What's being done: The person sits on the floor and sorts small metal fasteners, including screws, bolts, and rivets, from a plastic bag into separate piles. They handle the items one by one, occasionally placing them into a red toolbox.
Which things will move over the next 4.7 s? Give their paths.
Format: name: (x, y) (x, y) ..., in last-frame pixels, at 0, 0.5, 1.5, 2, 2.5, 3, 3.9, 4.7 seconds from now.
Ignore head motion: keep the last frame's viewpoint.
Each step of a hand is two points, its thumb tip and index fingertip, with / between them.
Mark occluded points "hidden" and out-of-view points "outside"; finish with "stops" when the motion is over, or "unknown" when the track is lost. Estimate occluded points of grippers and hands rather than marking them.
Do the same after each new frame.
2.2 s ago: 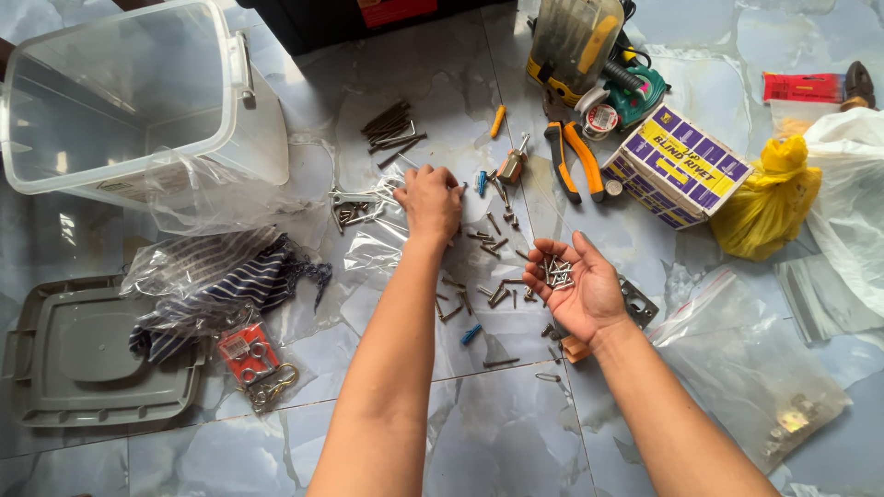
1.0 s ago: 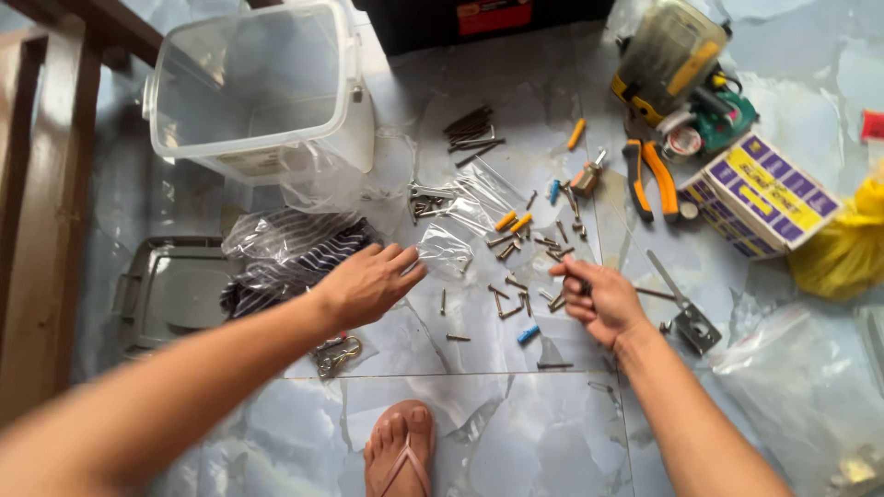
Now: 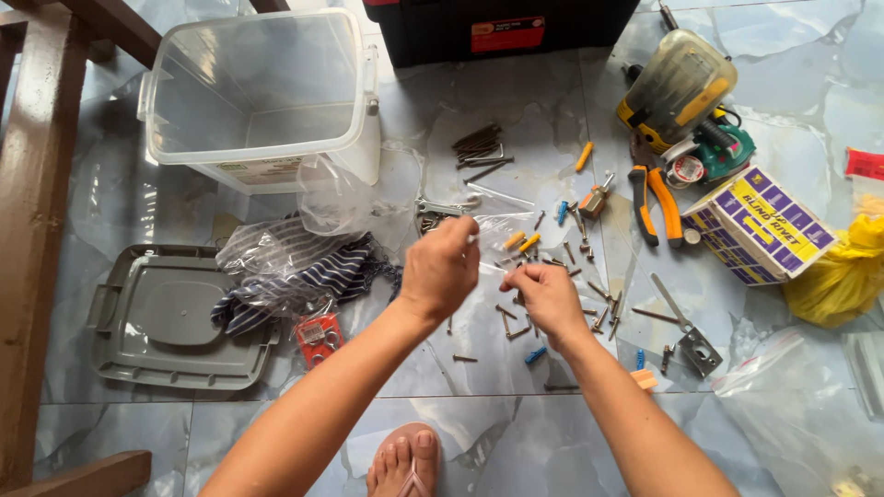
small clear plastic bag: (495, 235) (523, 201) (502, 187) (512, 174) (515, 171) (506, 167) (497, 158) (521, 169)
handful of silver screws: (575, 265) (570, 243) (482, 209) (477, 207) (476, 204) (474, 198) (469, 198) (485, 201)
left hand: (473, 242)/(471, 240) (533, 225)/(530, 223) (481, 147)/(476, 153) (493, 139)/(490, 136) (500, 132)/(496, 133) (496, 127)/(492, 126) (484, 112)/(479, 117) (501, 137)/(496, 140)
right hand: (513, 274)/(507, 289) (585, 213)/(549, 215) (480, 288)/(474, 282) (490, 267)/(488, 256) (518, 169)/(516, 139) (533, 343)/(512, 315) (566, 296)/(559, 286) (560, 295)/(559, 297)

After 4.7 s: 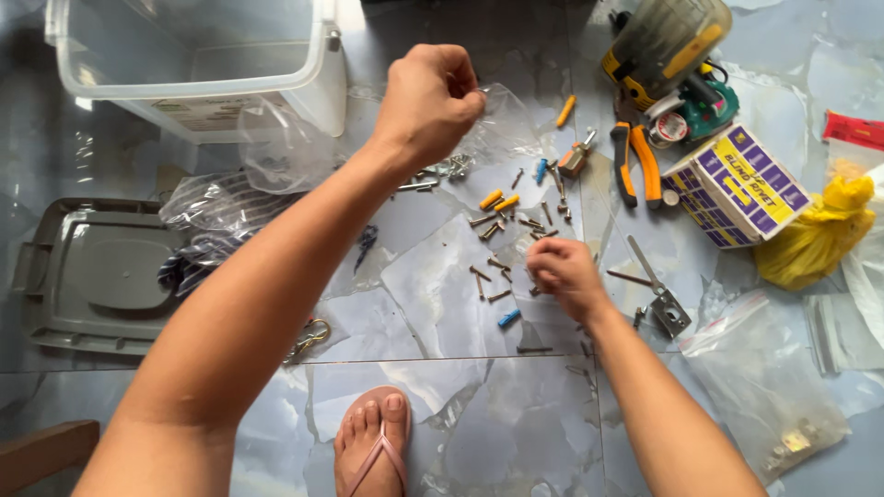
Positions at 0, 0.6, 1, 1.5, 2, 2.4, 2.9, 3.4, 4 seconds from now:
small clear plastic bag: (493, 130) (500, 130) (500, 131) (504, 130) (530, 151) (535, 152) (541, 131) (517, 144) (529, 133)
bunch of dark screws: hidden hidden (571, 245) (563, 243) (555, 240) (590, 125) (567, 143) (569, 137) hidden
left hand: (472, 93)/(466, 96) (478, 97)/(470, 101) (480, 96)/(472, 101) (486, 100)/(478, 105) (513, 129)/(498, 128) (535, 127)/(519, 124) (540, 90)/(528, 114) (531, 62)/(521, 88) (517, 121)/(502, 123)
right hand: (530, 263)/(529, 265) (500, 273)/(510, 267) (564, 226)/(561, 240) (467, 279)/(481, 280) (566, 222)/(551, 237) (615, 88)/(594, 109) (595, 101)/(587, 115) (575, 99)/(532, 100) (597, 63)/(534, 98)

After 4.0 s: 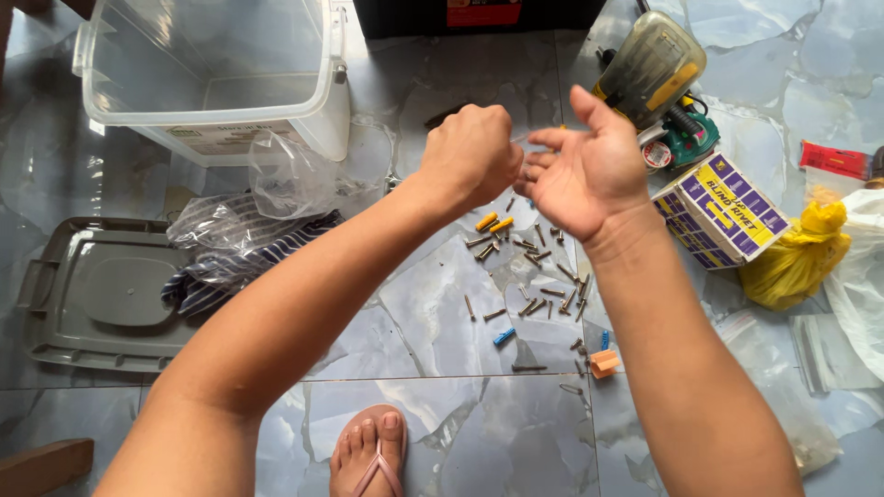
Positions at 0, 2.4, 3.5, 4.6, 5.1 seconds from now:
small clear plastic bag: (519, 163) hidden (559, 94) hidden (532, 95)
right hand: (577, 103)/(523, 132) (558, 171)/(563, 168) (567, 283)/(570, 275) (551, 267)/(556, 259) (483, 233)/(482, 226)

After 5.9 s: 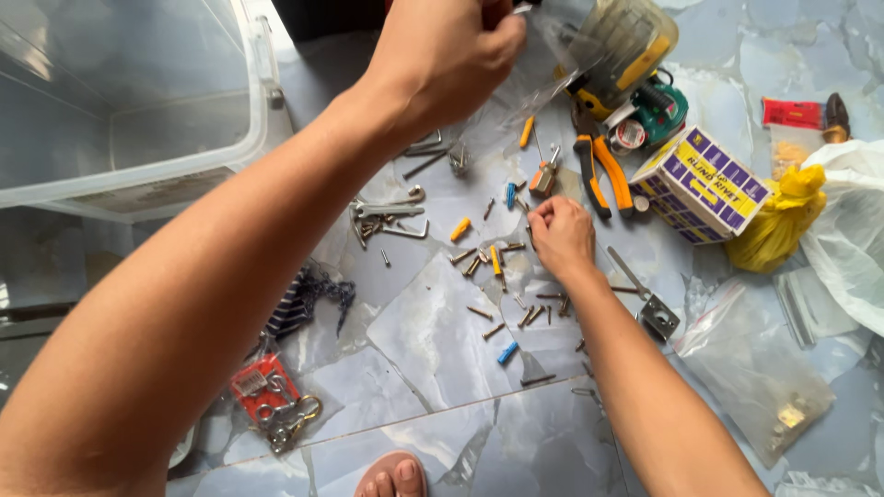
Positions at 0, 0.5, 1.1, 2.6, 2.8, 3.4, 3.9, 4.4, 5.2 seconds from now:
small clear plastic bag: (522, 86) (537, 96) (520, 82) (496, 75) (497, 76) (490, 80) (478, 78) (481, 72) (473, 94)
handful of silver screws: (459, 160) (454, 158) (460, 167) (449, 166) (450, 169) (442, 167) (448, 172) stops
blue wall plug: (510, 195) (510, 195) (510, 195) (510, 195) (510, 195) (561, 58) (442, 158) (439, 157) (435, 163)
yellow wall plug: (460, 229) (460, 229) (460, 229) (460, 229) (460, 229) (460, 229) (460, 229) (460, 229) (484, 69)
left hand: (512, 16)/(489, 44) (523, 46)/(511, 63) (505, 19)/(495, 38) (471, 10)/(458, 36) (472, 9)/(459, 37) (476, 11)/(464, 30) (452, 3)/(438, 28) outside/(440, 17) (471, 8)/(459, 26)
right hand: (529, 213)/(538, 216) (543, 211)/(548, 210) (554, 207)/(559, 205) (522, 185)/(522, 178) (516, 183)/(517, 176) (557, 79)/(569, 74) (531, 59)/(518, 46) (490, 210)/(489, 202) (517, 49)/(517, 28)

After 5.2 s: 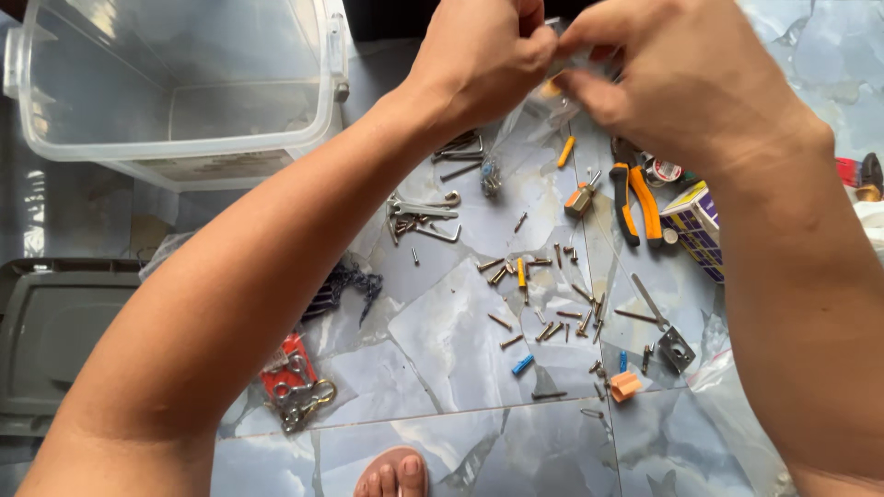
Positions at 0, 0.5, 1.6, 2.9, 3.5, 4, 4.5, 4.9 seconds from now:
small clear plastic bag: (532, 110) (548, 102) (551, 97) (550, 99) (565, 97) (548, 110) (553, 94) (554, 94)
yellow wall plug: (551, 88) (491, 175) (490, 176) (487, 177) (491, 167) stops
yellow wall plug: (521, 272) (523, 275) (487, 170) (483, 171) (489, 162) stops
few steel bolts: (496, 269) (496, 269) (496, 269) (495, 279) (622, 138) (579, 55) hidden hidden
left hand: (544, 31)/(529, 46) (536, 34)/(521, 54) (543, 31)/(528, 53) (540, 30)/(522, 57) (562, 37)/(546, 54) (561, 36)/(549, 52) (552, 26)/(539, 43) (543, 26)/(530, 50)
right hand: (588, 74)/(591, 54) (517, 285)/(533, 282) (546, 225)/(552, 214) (504, 287)/(508, 276) (631, 153)/(624, 140) (581, 87)/(582, 63) (619, 73)/(609, 58) (565, 258)/(565, 229)

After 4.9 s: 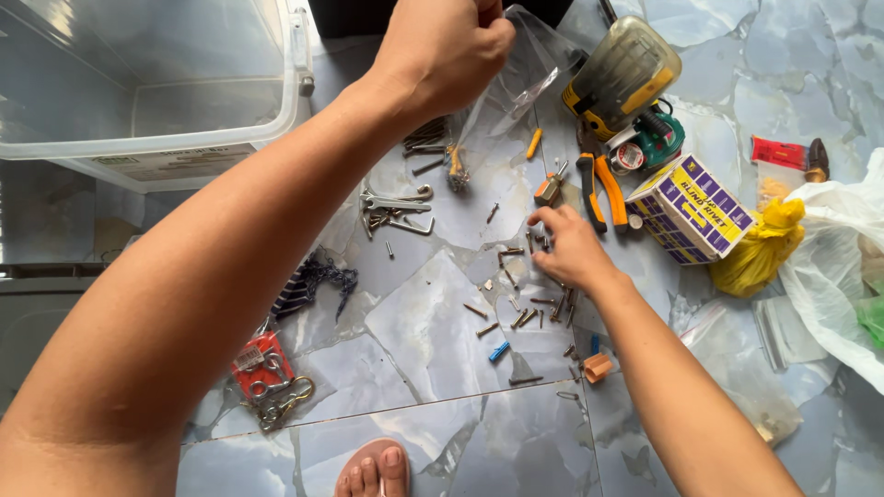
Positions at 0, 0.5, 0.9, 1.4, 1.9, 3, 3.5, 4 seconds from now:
small clear plastic bag: (511, 90) (515, 93) (525, 101) (513, 100) (508, 91) (491, 99) (511, 107) (530, 114)
handful of silver screws: (457, 181) (455, 182) (455, 184) (448, 182) (448, 184) (438, 182) (446, 180) (455, 179)
yellow wall plug: (454, 162) (452, 163) (450, 163) (446, 162) (444, 164) (433, 161) (442, 161) (452, 160)
yellow wall plug: (454, 156) (450, 157) (450, 158) (446, 157) (444, 159) (432, 156) (441, 155) (451, 155)
left hand: (496, 25)/(485, 49) (503, 33)/(492, 52) (517, 44)/(506, 62) (518, 42)/(507, 55) (492, 30)/(484, 44) (490, 29)/(479, 46) unknown
right hand: (536, 251)/(534, 223) (528, 249)/(530, 240) (599, 169)/(604, 151) (544, 77)/(551, 57) (579, 154)/(554, 139) (405, 252)/(390, 229) (414, 284)/(406, 258) (559, 280)/(563, 271)

